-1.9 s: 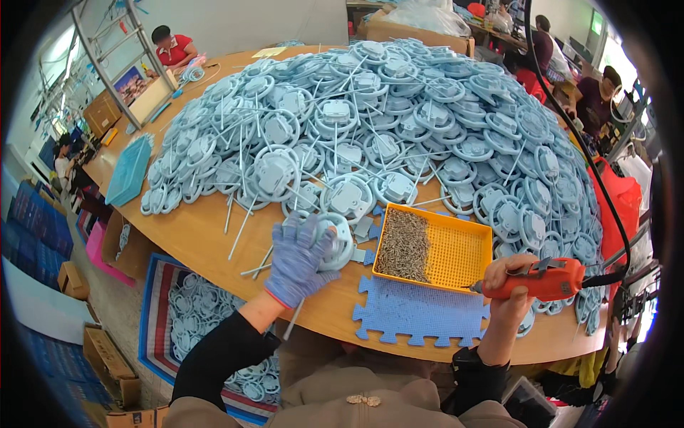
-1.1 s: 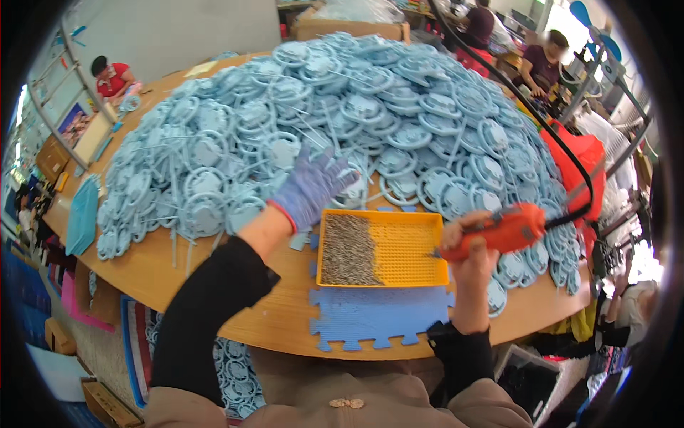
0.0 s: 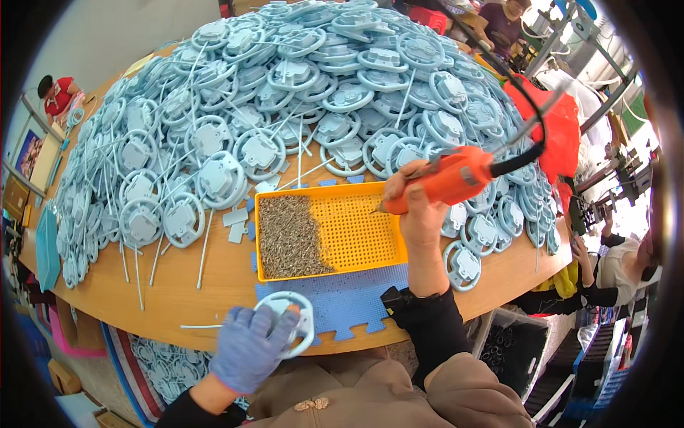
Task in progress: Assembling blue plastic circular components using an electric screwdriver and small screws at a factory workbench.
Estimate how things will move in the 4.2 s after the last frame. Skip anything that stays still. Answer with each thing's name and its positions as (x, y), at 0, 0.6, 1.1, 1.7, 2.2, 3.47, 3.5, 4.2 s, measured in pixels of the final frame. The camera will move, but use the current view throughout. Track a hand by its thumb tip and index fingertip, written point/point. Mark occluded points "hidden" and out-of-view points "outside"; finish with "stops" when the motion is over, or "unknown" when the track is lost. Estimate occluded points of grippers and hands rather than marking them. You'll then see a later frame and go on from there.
orange electric screwdriver: (444, 180) (361, 306) (351, 285) (452, 191) (442, 181) (350, 355) (348, 359) (461, 222)
light blue plastic wheel with stem: (184, 219) (184, 219) (184, 219) (186, 211) (201, 262) (309, 311) (309, 311) (206, 378)
light blue plastic wheel with stem: (285, 323) (299, 314) (293, 319) hidden hidden hidden hidden hidden
light blue plastic wheel with stem: (141, 223) (141, 223) (141, 223) (141, 223) (149, 237) (158, 305) stops
left hand: (290, 332)/(297, 303) (317, 326)/(284, 284) (319, 326)/(289, 285) (190, 232)/(181, 185) (201, 264)/(192, 206) (322, 324)/(291, 284) (322, 324)/(291, 284) (225, 384)/(191, 361)
right hand: (417, 189)/(413, 171) (329, 345)/(321, 286) (296, 320)/(304, 288) (429, 192)/(422, 174) (424, 186)/(414, 172) (331, 389)/(319, 323) (329, 397)/(317, 331) (471, 231)/(432, 194)

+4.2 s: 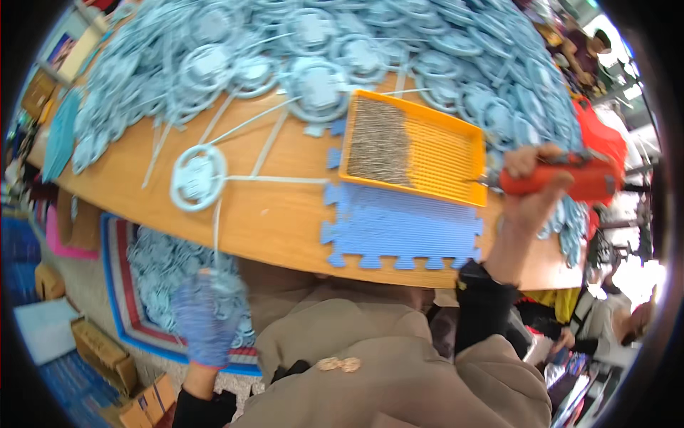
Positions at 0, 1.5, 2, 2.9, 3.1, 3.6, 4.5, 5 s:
orange electric screwdriver: (558, 178) (517, 233) (491, 225) (543, 145) (540, 142) (561, 158) (493, 213) (547, 153)
light blue plastic wheel with stem: (199, 178) (372, 231) (369, 226) hidden hidden hidden hidden hidden
light blue plastic wheel with stem: (317, 88) (317, 88) (317, 88) (319, 90) (316, 91) (373, 233) (365, 242) hidden
left hand: (240, 305)/(208, 270) (374, 253)/(384, 190) (382, 252)/(382, 191) (313, 112)/(327, 59) (311, 111)/(320, 59) (377, 254)/(392, 207) (391, 256)/(388, 203) (287, 121)/(281, 78)
right hand: (568, 186)/(538, 147) (525, 272)/(477, 197) (448, 266)/(427, 201) (534, 137)/(521, 125) (532, 135)/(517, 125) (570, 159)/(539, 130) (467, 256)/(436, 206) (538, 149)/(523, 128)

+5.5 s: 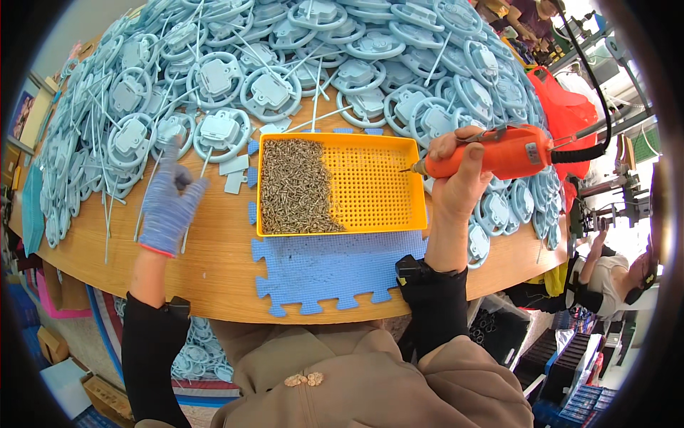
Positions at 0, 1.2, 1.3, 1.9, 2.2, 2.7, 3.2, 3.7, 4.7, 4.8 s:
orange electric screwdriver: (489, 154) (430, 294) (429, 294) (412, 293) (388, 270) (417, 216) (499, 184) (489, 146) (504, 150) (517, 176)
light blue plastic wheel with stem: (222, 134) (311, 272) (311, 273) (313, 273) (306, 271) hidden hidden hidden hidden hidden
light blue plastic wheel with stem: (217, 78) (217, 78) (217, 78) (217, 78) (217, 78) (217, 78) (221, 91) (221, 103) (295, 283) (303, 275)
left hand: (194, 179)/(177, 138) (265, 289)/(277, 274) (265, 289)/(278, 274) (269, 291)/(280, 275) (259, 298)/(268, 280) (216, 238)/(221, 216) (242, 101)/(242, 70) (223, 125)/(228, 75) (310, 305)/(298, 255) (317, 299)/(300, 244)
right hand: (470, 148)/(463, 134) (424, 341)/(385, 258) (421, 340)/(384, 257) (384, 330)/(369, 261) (335, 312)/(333, 252) (414, 265)/(369, 206) (496, 205)/(462, 169) (475, 147)/(457, 125) (497, 144)/(474, 119) (538, 187)/(483, 133)

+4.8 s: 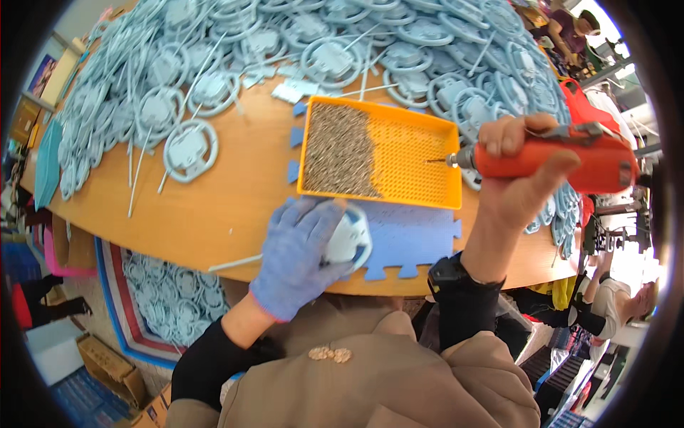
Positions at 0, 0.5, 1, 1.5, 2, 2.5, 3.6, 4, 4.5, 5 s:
orange electric screwdriver: (554, 157) (460, 240) (474, 210) (526, 135) (524, 130) (523, 131) (455, 224) (492, 219) (525, 171) (534, 163)
light blue plastic wheel with stem: (341, 236) (332, 247) (302, 268) hidden hidden hidden hidden hidden hidden hidden
light blue plastic wheel with stem: (190, 150) (190, 150) (190, 150) (187, 148) (237, 194) (320, 244) (342, 240) (283, 286) hidden hidden
left hand: (348, 266)/(342, 205) (352, 256)/(342, 199) (327, 281)/(315, 225) (186, 167)/(192, 114) (236, 213)/(235, 146) (313, 269)/(327, 213) (352, 256)/(344, 193) (288, 300)/(274, 239) (200, 70)/(172, 43) (240, 151)/(229, 102)
right hand: (571, 167)/(526, 118) (425, 276)/(399, 206) (484, 245)/(435, 192) (519, 127)/(504, 113) (514, 121)/(496, 110) (515, 123)/(503, 111) (419, 262)/(396, 200) (496, 248)/(443, 194) (530, 192)/(494, 150) (536, 177)/(504, 140)

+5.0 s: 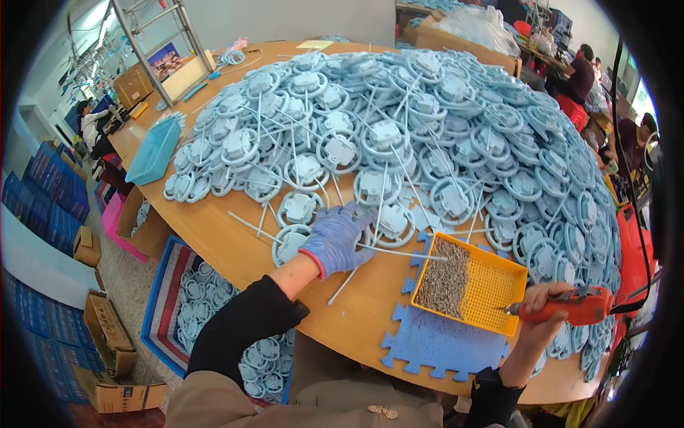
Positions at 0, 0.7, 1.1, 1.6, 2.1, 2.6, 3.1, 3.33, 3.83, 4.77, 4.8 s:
orange electric screwdriver: (566, 306) (573, 287) (569, 283) (544, 330) (505, 332) (505, 329) (580, 307) (574, 290) (557, 261) (587, 295) (586, 301)
light blue plastic wheel with stem: (347, 228) (337, 254) (421, 344) (433, 340) (431, 344) (434, 344) (264, 351) hidden hidden hidden hidden
light blue plastic wheel with stem: (292, 246) (287, 266) (284, 278) stops
light blue plastic wheel with stem: (300, 210) (288, 229) stops
light blue plastic wheel with stem: (452, 200) (452, 200) (452, 200) (452, 200) (452, 200) (452, 200) (452, 200) (452, 200) (447, 184) (411, 354) (416, 351)
left hand: (367, 251)/(368, 208) (337, 269)/(356, 242) (422, 378)/(443, 360) (430, 360)/(437, 313) (432, 358)/(438, 318) (443, 349)/(443, 308) (279, 355)/(276, 326) (387, 274)/(410, 236) (444, 200)/(443, 170) (408, 366)/(433, 327) (415, 364)/(440, 324)
right hand: (564, 316)/(553, 288) (563, 280)/(563, 268) (564, 276)/(558, 267) (548, 359)/(531, 308) (486, 353)/(481, 313) (469, 347)/(466, 312) (580, 320)/(569, 287) (566, 295)/(561, 271) (546, 258)/(539, 245) (586, 293)/(579, 275) (587, 300)/(578, 281)

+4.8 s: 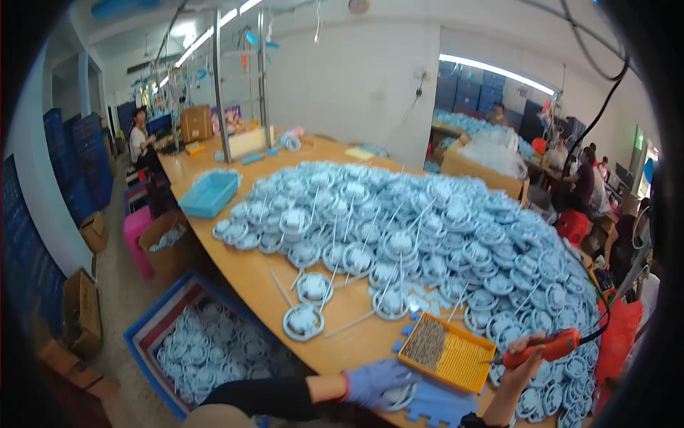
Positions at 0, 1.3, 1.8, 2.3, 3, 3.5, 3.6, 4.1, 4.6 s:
orange electric screwdriver: (543, 349) (444, 352) (432, 349) (506, 346) (509, 326) (509, 328) (514, 330) (455, 355) (451, 349)
light blue plastic wheel with stem: (302, 322) (302, 322) (302, 322) (302, 322) (344, 334) (396, 374) (395, 374) (398, 379) (390, 379)
light blue plastic wheel with stem: (393, 393) (399, 376) (399, 379) (275, 354) hidden hidden hidden hidden hidden
left hand: (390, 403)/(416, 372) (397, 388)/(397, 350) (401, 390)/(402, 353) (292, 354)/(290, 340) (333, 345)/(339, 308) (390, 391)/(407, 353) (388, 392)/(408, 357) (400, 392)/(413, 354) (391, 391)/(402, 358)
right hand: (542, 346)/(535, 337) (430, 367)/(425, 342) (398, 359)/(408, 345) (511, 353)/(497, 333) (503, 326)/(500, 318) (506, 328)/(501, 317) (517, 333)/(507, 317) (444, 365)/(441, 348) (445, 361)/(435, 347)

